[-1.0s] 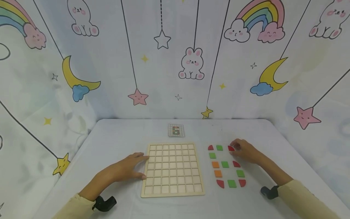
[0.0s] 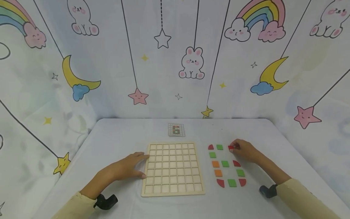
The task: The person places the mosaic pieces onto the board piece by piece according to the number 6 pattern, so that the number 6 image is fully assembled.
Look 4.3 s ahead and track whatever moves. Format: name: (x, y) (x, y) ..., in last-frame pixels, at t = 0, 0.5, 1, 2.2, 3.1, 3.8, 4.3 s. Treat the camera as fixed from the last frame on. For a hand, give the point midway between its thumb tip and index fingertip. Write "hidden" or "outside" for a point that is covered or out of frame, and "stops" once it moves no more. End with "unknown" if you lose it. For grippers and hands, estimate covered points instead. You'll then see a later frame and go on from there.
red quarter-circle tile: (231, 147) (226, 145) (209, 144) (181, 150) (179, 151) stops
right hand: (233, 150) (227, 148) (210, 145) (181, 152) (181, 155) (205, 141) (223, 144)

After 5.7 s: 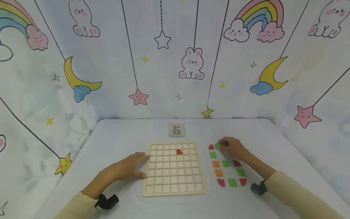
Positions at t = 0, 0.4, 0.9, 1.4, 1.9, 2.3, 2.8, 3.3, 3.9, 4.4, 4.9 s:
green square tile: (218, 145) (210, 143) (198, 142) (181, 145) (176, 150) (174, 151) stops
right hand: (220, 146) (212, 143) (200, 143) (184, 145) (177, 151) (175, 152) (174, 153) (174, 154) (179, 149) (196, 145) (211, 145)

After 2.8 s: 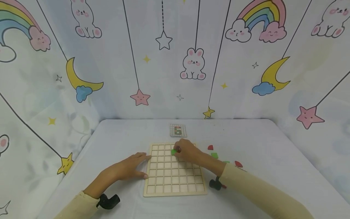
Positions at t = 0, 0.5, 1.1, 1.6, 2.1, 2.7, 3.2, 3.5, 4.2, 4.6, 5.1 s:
red quarter-circle tile: (211, 148) (211, 148) (211, 148) (211, 148) (211, 148) (211, 148) (210, 148) (210, 146) (191, 143) (181, 145) (170, 148)
right hand: (175, 153) (175, 154) (180, 150) (198, 145) (212, 145) (212, 149) (212, 148) (211, 147) (192, 144) (180, 146) (170, 150)

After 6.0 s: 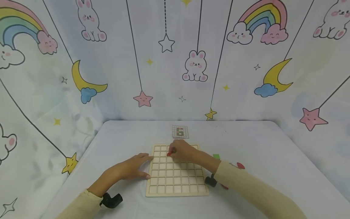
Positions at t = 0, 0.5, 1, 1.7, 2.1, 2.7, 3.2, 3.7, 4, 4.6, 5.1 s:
green square tile: (217, 156) (217, 156) (217, 156) (217, 156) (217, 156) (216, 157) (213, 154) (199, 150) (187, 151) (172, 155) (169, 164)
right hand: (171, 156) (176, 152) (203, 145) (218, 157) (219, 158) (218, 158) (215, 155) (201, 151) (189, 152) (173, 156) (172, 159)

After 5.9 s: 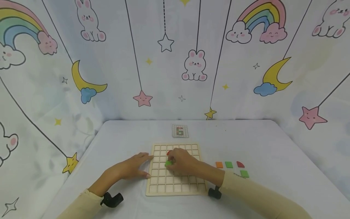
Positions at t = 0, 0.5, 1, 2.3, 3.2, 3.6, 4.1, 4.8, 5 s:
red quarter-circle tile: (240, 165) (240, 165) (240, 165) (240, 165) (241, 164) (242, 162) (229, 156) (193, 159) (188, 161)
right hand: (168, 166) (170, 159) (169, 160) (235, 157) (241, 166) (241, 166) (228, 160) (192, 162) (186, 164)

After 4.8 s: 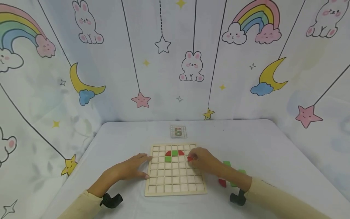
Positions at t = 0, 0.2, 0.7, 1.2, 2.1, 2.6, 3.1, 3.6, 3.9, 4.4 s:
red quarter-circle tile: (191, 159) (186, 161) (183, 163) stops
green square tile: (227, 164) (227, 164) (227, 164) (227, 164) (227, 164) (227, 164) (227, 164) (227, 163) (226, 161) (217, 156)
right hand: (190, 162) (185, 164) (183, 166) (183, 168) (210, 153) (229, 159) (228, 165) (229, 165) (227, 164) (217, 158)

